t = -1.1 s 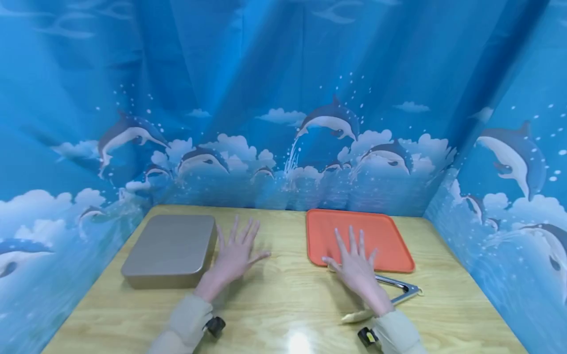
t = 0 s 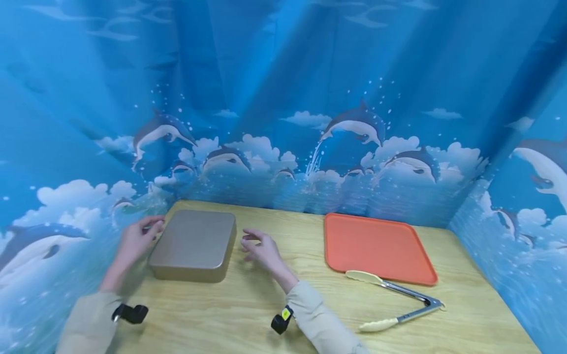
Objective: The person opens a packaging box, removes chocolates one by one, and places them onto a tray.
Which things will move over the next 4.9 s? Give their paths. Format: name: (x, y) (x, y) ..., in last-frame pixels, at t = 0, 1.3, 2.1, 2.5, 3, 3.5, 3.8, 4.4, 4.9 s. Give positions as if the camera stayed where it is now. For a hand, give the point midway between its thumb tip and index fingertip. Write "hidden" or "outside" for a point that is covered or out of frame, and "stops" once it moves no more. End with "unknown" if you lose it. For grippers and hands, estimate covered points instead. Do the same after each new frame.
square metal box lid: (194, 238) (215, 239) (242, 240) (257, 240) (274, 240) (288, 242) (293, 243) stops
square metal chocolate box with compartments: (190, 272) (211, 273) (240, 273) (255, 273) (274, 272) (287, 274) (292, 275) (295, 276) (296, 273)
left hand: (161, 219) (182, 236) (209, 237) (223, 239) (241, 238) (254, 240) (259, 241) stops
right hand: (241, 236) (247, 244) (274, 245) (287, 245) (304, 246) (319, 248) (324, 249) stops

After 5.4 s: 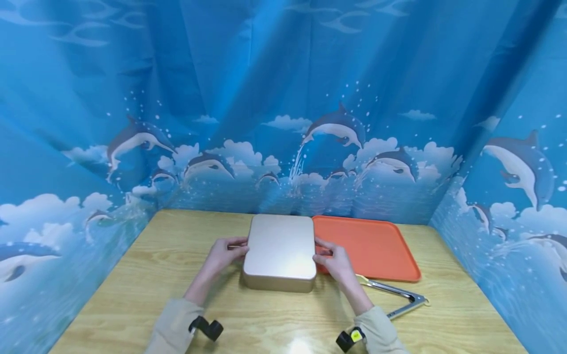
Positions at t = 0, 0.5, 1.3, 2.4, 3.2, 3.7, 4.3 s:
square metal box lid: (281, 246) (281, 241) (284, 231) (285, 227) (282, 241) (266, 241) (208, 242)
left hand: (246, 244) (245, 237) (247, 226) (244, 224) (245, 234) (230, 234) (173, 237)
right hand: (314, 248) (315, 240) (321, 235) (324, 230) (318, 239) (301, 238) (243, 239)

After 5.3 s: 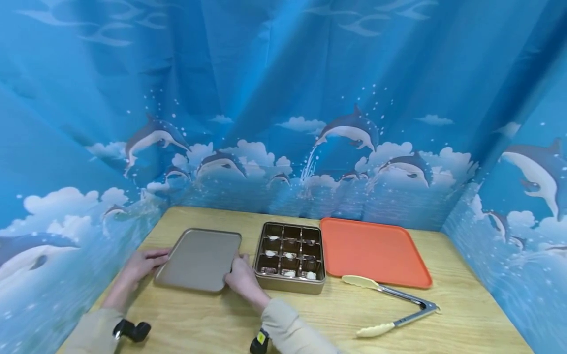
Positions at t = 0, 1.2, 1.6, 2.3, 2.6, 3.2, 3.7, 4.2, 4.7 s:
metal tongs with cream tips: (400, 304) (400, 304) (400, 304) (400, 304) (400, 304) (400, 305) (399, 305) (390, 273) (375, 247)
left hand: (168, 254) (188, 234) (221, 219) (261, 233) (269, 239) (270, 244) stops
right hand: (232, 263) (277, 229) (326, 228) (373, 267) (383, 293) (381, 306) (381, 307) (373, 272) (357, 240)

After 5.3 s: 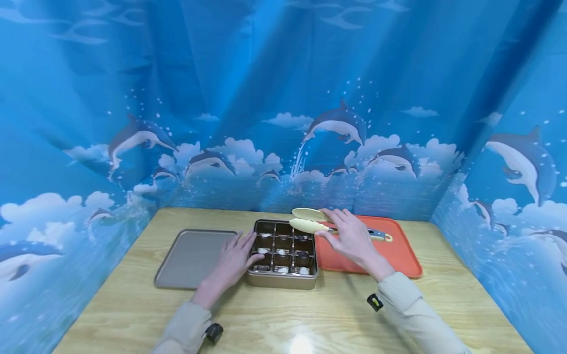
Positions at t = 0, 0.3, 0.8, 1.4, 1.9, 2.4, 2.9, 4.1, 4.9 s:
metal tongs with cream tips: (337, 226) (329, 214) (315, 202) (284, 200) (274, 201) (277, 202) (273, 202) (308, 200) (356, 197)
white heart-shaped chocolate: (266, 235) (266, 235) (266, 235) (266, 235) hidden hidden hidden (273, 221) (324, 211)
right hand: (317, 222) (307, 213) (290, 208) (269, 213) (263, 217) (267, 216) (265, 220) (284, 210) (336, 203)

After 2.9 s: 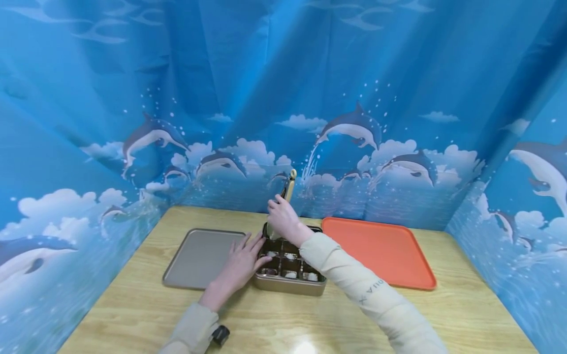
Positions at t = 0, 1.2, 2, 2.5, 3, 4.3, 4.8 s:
metal tongs with cream tips: (283, 205) (319, 204) (369, 203) (366, 212) (369, 204) (312, 208) (308, 211)
white heart-shaped chocolate: hidden (283, 224) (335, 215) (336, 228) stops
right hand: (274, 223) (295, 213) (347, 208) (347, 219) (343, 207) (298, 223) (298, 227)

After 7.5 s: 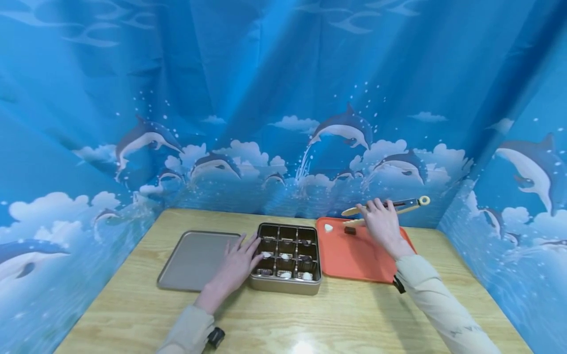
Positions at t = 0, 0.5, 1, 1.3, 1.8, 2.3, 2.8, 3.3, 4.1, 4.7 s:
metal tongs with cream tips: (384, 209) (364, 201) (342, 204) (331, 206) (318, 209) (318, 211) (334, 210) (360, 205) (413, 219) (414, 217)
dark round chocolate: (306, 242) (306, 242) (306, 242) (306, 242) (305, 239) (304, 237) (303, 234) (318, 221) (372, 232) (373, 234)
right hand: (359, 213) (340, 207) (317, 218) (313, 222) (307, 222) (308, 225) (313, 224) (336, 212) (389, 223) (386, 219)

